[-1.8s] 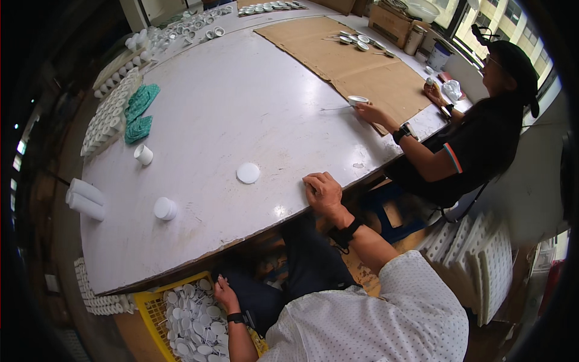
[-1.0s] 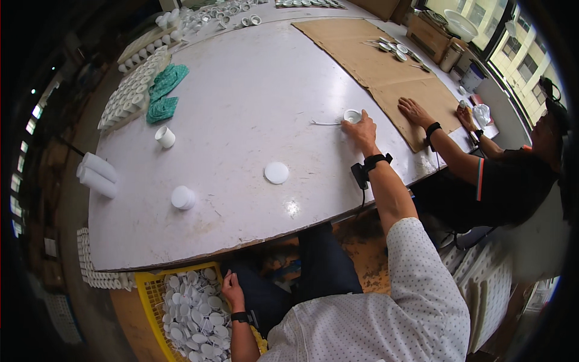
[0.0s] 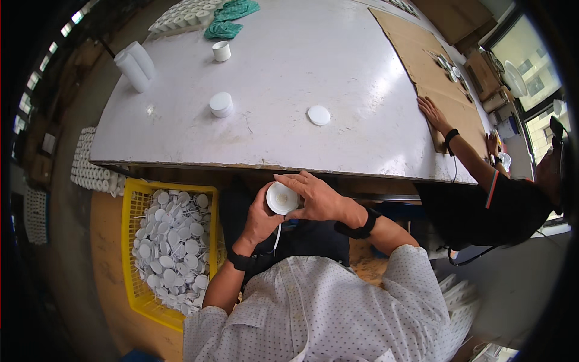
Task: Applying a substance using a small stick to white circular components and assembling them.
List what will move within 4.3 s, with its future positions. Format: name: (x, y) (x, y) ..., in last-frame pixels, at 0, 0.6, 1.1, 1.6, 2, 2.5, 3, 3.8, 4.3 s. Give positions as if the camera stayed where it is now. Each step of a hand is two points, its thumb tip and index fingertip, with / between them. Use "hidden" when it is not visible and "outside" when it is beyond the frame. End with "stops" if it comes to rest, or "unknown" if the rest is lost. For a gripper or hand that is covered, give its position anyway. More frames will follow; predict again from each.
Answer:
white round lamp housing with wire: (282, 197) (262, 204) (271, 203) (277, 194) (281, 190) (278, 194) (274, 197) (185, 217) (189, 247)
thin white disc: (318, 115) (323, 113) (326, 114) (331, 127) (318, 155) (281, 192) (277, 195) (188, 217) (193, 248)
left hand: (288, 213)/(276, 182) (277, 220)/(263, 193) (281, 218)/(268, 192) (286, 209)/(272, 182) (291, 206)/(278, 178) (286, 198)/(279, 180) (278, 198)/(274, 183) (185, 220)/(182, 213) (191, 250)/(186, 247)
right hand: (293, 216)/(277, 174) (321, 115)/(333, 107) (333, 107)/(332, 113) (339, 131)/(335, 130) (327, 153)/(325, 155) (299, 207)/(288, 195) (295, 210)/(284, 198) (317, 162)/(314, 147) (239, 129)/(237, 85)

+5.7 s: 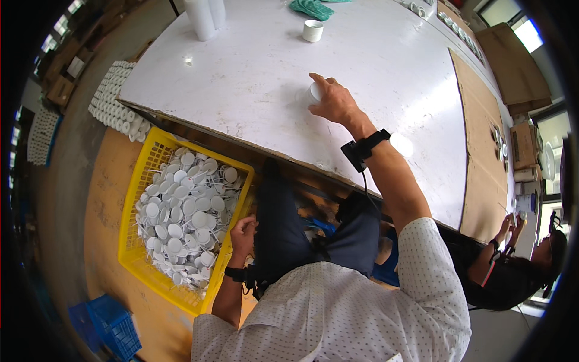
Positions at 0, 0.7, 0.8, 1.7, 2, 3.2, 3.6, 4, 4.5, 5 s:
stack of white discs: (318, 91) (403, 139) (404, 139) (391, 131) stops
white round lamp housing with wire: hidden (490, 167) (490, 167) (490, 167) (472, 143) (447, 189) (416, 245) (364, 241) (327, 234) (339, 236)
thin white disc: hidden hidden hidden hidden hidden hidden hidden hidden (396, 126) (412, 136)
left hand: (253, 222)/(254, 218) (252, 218)/(255, 213) (252, 219)/(255, 214) (243, 225)/(244, 221) (240, 226)/(241, 223) (274, 221)/(276, 217) (346, 225)/(341, 191) (341, 225)/(333, 190) (320, 222)/(312, 196) (320, 224)/(312, 198)
right hand: (316, 109)/(314, 76) (397, 149)/(408, 119) (395, 149)/(408, 117) (387, 135)/(401, 106) (438, 133)/(439, 124) (412, 174)/(432, 160) (356, 210)/(382, 178) (333, 226)/(347, 185) (401, 127)/(406, 134) (418, 141)/(414, 144)

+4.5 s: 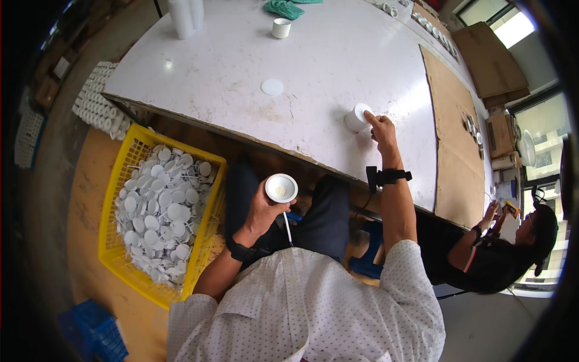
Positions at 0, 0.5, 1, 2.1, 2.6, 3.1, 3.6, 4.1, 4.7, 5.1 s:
white round lamp housing with wire: (281, 188) (293, 192) (337, 185) (307, 189) (172, 223) hidden hidden hidden hidden hidden
thin white disc: (363, 112) (378, 120) (346, 159) (292, 185) (181, 212) hidden hidden hidden hidden hidden
white round lamp housing with wire: hidden hidden hidden hidden hidden (380, 93) (406, 101) (400, 138) (317, 191) (284, 183)
left hand: (289, 203)/(280, 178) (288, 204)/(280, 180) (303, 200)/(299, 168) (291, 187)/(290, 169) (186, 213)/(177, 208) (153, 271)/(151, 268) (201, 207)/(207, 211) (252, 207)/(255, 209) (319, 206)/(308, 178) (290, 198)/(282, 175)
right hand: (367, 112)/(373, 120) (385, 124)/(381, 127) (350, 168)/(348, 163) (304, 201)/(298, 189) (321, 193)/(316, 185) (314, 189)/(310, 180) (395, 126)/(401, 128) (393, 169)/(389, 168) (316, 240)/(308, 233) (370, 129)/(379, 129)

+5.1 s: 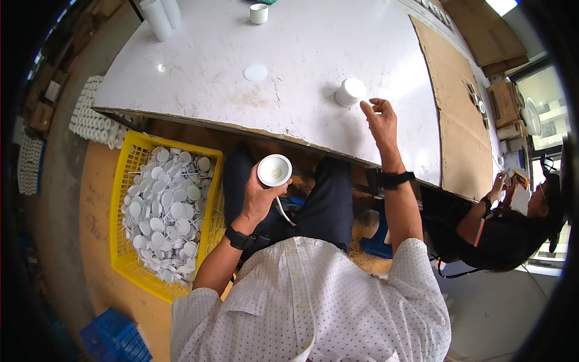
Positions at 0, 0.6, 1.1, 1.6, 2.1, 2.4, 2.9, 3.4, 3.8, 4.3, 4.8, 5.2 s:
white round lamp housing with wire: (274, 170) (269, 179) (281, 177) (299, 170) (296, 174) (294, 175) (282, 179) (201, 172) (186, 211) hidden hidden hidden
thin white disc: (354, 88) (358, 91) (367, 119) (313, 165) (295, 173) (294, 173) (286, 176) (203, 170) (186, 212) hidden hidden hidden
white round lamp housing with wire: hidden hidden hidden hidden hidden hidden hidden (392, 82) (392, 82) (400, 97) (409, 129) (370, 148)
left hand: (285, 184)/(274, 162) (280, 191)/(270, 172) (288, 191)/(277, 167) (303, 187)/(293, 156) (297, 177)/(293, 159) (293, 177)/(289, 161) (286, 176)/(284, 163) (204, 174)/(199, 169) (177, 197)/(175, 196) (206, 182)/(209, 180) (251, 181)/(255, 177) (291, 196)/(292, 185)
right hand: (362, 104)/(372, 103) (365, 88)/(367, 95) (374, 122)/(374, 122) (326, 173)/(320, 161) (309, 192)/(299, 175) (303, 190)/(297, 175) (297, 192)/(290, 178) (323, 179)/(317, 170) (387, 113)/(390, 111) (397, 133)/(399, 132) (398, 153)/(402, 154) (367, 175)/(363, 173)

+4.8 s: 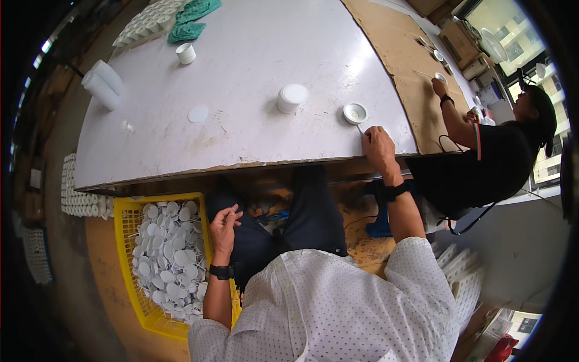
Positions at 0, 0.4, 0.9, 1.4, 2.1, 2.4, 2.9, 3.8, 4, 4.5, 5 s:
white round lamp housing with wire: (355, 113) (313, 152) (246, 204) (233, 216) (243, 202) (248, 205) (249, 208) (216, 234) (218, 229) (191, 241) hidden
thin white disc: hidden hidden hidden (298, 93) (295, 156) (269, 198) (263, 199) (252, 205) (254, 203) (206, 221) hidden
left hand: (231, 212)/(234, 207) (269, 215)/(268, 204) (276, 208)/(256, 189) (262, 217)/(245, 203) (270, 206)/(249, 183) (277, 208)/(257, 182) (267, 201)/(259, 184) (255, 208)/(244, 191) (256, 206)/(248, 189) (211, 222)/(202, 214) (170, 288)/(170, 287)
right hand: (363, 136)/(369, 135) (337, 169)/(333, 169) (291, 206)/(290, 199) (306, 91)/(311, 100) (303, 161)/(298, 159) (290, 200)/(275, 193) (282, 209)/(270, 198) (270, 210)/(257, 206) (273, 210)/(260, 205) (283, 190)/(272, 187) (292, 190)/(283, 187)

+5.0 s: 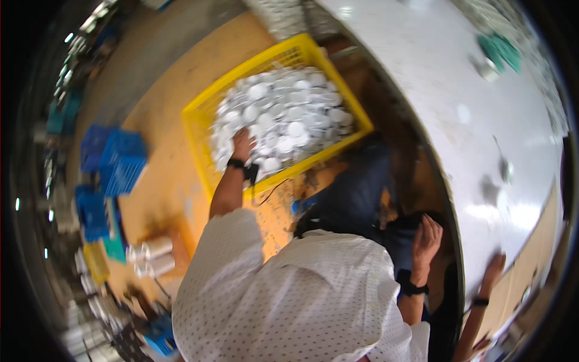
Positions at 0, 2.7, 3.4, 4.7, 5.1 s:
white round lamp housing with wire: (507, 170) (507, 170) (502, 170) (403, 207) (397, 200)
left hand: (247, 129)/(246, 128) (287, 187)/(288, 186) (326, 184)/(328, 180) (396, 223)/(412, 196) (390, 218)/(404, 192)

